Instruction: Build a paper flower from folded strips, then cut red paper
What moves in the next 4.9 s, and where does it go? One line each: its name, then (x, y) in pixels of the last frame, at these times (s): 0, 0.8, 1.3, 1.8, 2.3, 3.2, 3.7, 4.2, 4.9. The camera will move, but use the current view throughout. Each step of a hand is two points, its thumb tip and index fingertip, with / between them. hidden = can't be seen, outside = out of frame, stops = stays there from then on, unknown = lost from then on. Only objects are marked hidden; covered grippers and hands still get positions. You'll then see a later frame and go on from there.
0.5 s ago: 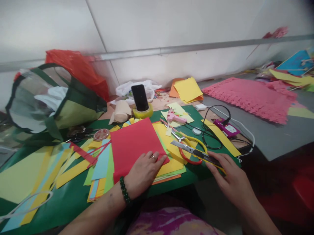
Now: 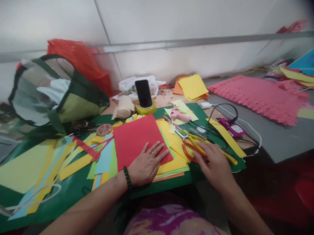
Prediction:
yellow utility knife: (222, 150) (222, 150) (217, 146) (198, 161) (195, 170) (200, 171) (200, 172) (196, 175) (194, 171)
red paper sheet: (140, 142) (140, 142) (139, 143) (142, 143) (142, 142) (149, 141) (149, 142) (150, 141) (152, 140)
left hand: (158, 163)/(168, 152) (160, 162)/(167, 149) (162, 163)/(162, 151) (164, 157)/(160, 162) (164, 165)/(170, 153) (171, 161)/(174, 149) (158, 172)/(166, 159) unknown
right hand: (195, 151)/(194, 144) (180, 154)/(171, 141) (222, 150)/(224, 149) (204, 167)/(201, 160) (204, 176)/(197, 167) (209, 177)/(202, 169) (207, 178)/(200, 170) (208, 181)/(200, 172) (202, 177)/(196, 169)

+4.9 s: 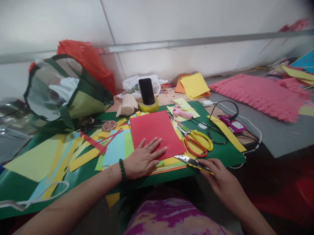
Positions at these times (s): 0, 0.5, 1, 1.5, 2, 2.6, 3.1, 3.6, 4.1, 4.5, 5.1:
yellow utility knife: (195, 163) (189, 164) (192, 161) (190, 162) (186, 164) (180, 165) (178, 166) (168, 170) (187, 167) (208, 135) hidden
left hand: (160, 162)/(166, 150) (155, 169)/(162, 154) (164, 170)/(166, 150) (158, 177)/(162, 153) (158, 180)/(162, 153) (156, 181)/(161, 152) (152, 184)/(157, 152) (151, 185)/(158, 152) (149, 171)/(157, 152) (154, 160)/(152, 145) (147, 138)/(146, 128)
right hand: (203, 169)/(197, 162) (200, 170)/(193, 163) (200, 165)/(195, 159) (199, 167)/(193, 161) (195, 168)/(188, 162) (191, 169)/(183, 163) (190, 170)/(182, 165) (181, 174)/(172, 169) (199, 170)/(191, 164) (213, 137)/(212, 134) (158, 109)/(157, 104)

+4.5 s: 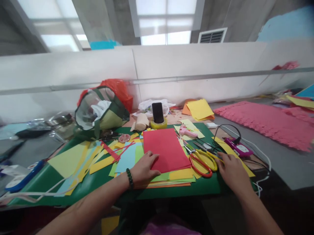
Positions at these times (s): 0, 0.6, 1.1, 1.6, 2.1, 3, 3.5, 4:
left hand: (160, 172)/(159, 158) (156, 151)/(156, 143) (156, 127)/(153, 114) stops
right hand: (218, 157)/(217, 154) (167, 127)/(166, 122) (157, 116)/(158, 114) (159, 117)/(161, 115) (157, 117)/(158, 115) (157, 114)/(160, 113) (158, 115)/(160, 114) (161, 117)/(162, 117)

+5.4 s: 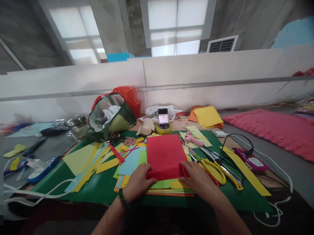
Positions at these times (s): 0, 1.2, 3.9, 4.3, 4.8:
wide red paper strip: (167, 175) (161, 192) (173, 191) (157, 185) (159, 149)
left hand: (154, 178)/(153, 173) (166, 190)/(167, 207) (157, 172)/(169, 182) (153, 163)/(159, 164) (162, 143)/(165, 147)
right hand: (183, 175)/(178, 164) (174, 177)/(163, 175) (174, 192)/(172, 196) (160, 198)/(157, 197) (159, 152)/(165, 160)

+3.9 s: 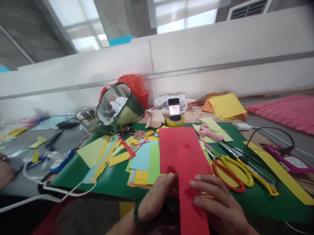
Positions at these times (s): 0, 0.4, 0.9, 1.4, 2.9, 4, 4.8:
wide red paper strip: (191, 193) (170, 184) (172, 145) (173, 146) (172, 150) (171, 148) (174, 151)
left hand: (173, 173)/(187, 183) (169, 163)/(174, 162) (178, 140)/(181, 143) (175, 142)/(178, 149) (177, 143)/(171, 151) (168, 135)/(177, 148) (167, 138)/(172, 135)
right hand: (196, 199)/(194, 203) (178, 201)/(174, 199) (173, 149)/(180, 158) (175, 142)/(179, 142) (176, 140)/(177, 139) (177, 139)/(177, 133) (191, 168)/(184, 170)

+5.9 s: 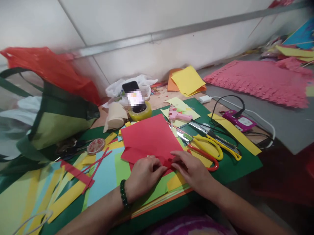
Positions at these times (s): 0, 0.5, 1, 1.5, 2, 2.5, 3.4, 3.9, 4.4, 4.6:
left hand: (165, 166)/(159, 175) (160, 167)/(157, 172) (161, 167)/(166, 166) (163, 166)/(167, 164) (162, 167)/(165, 164) (163, 166)/(158, 174) (160, 166)/(159, 171) (157, 170)/(167, 164) (162, 182)/(168, 172) (161, 182)/(163, 179)
right hand: (175, 162)/(169, 155) (173, 160)/(169, 160) (173, 159)/(170, 160) (174, 166)/(169, 165) (188, 166)/(179, 162) (176, 163)/(175, 165) (174, 157)/(176, 164) (173, 158)/(172, 161) (178, 168)/(172, 165) (180, 170)/(174, 165)

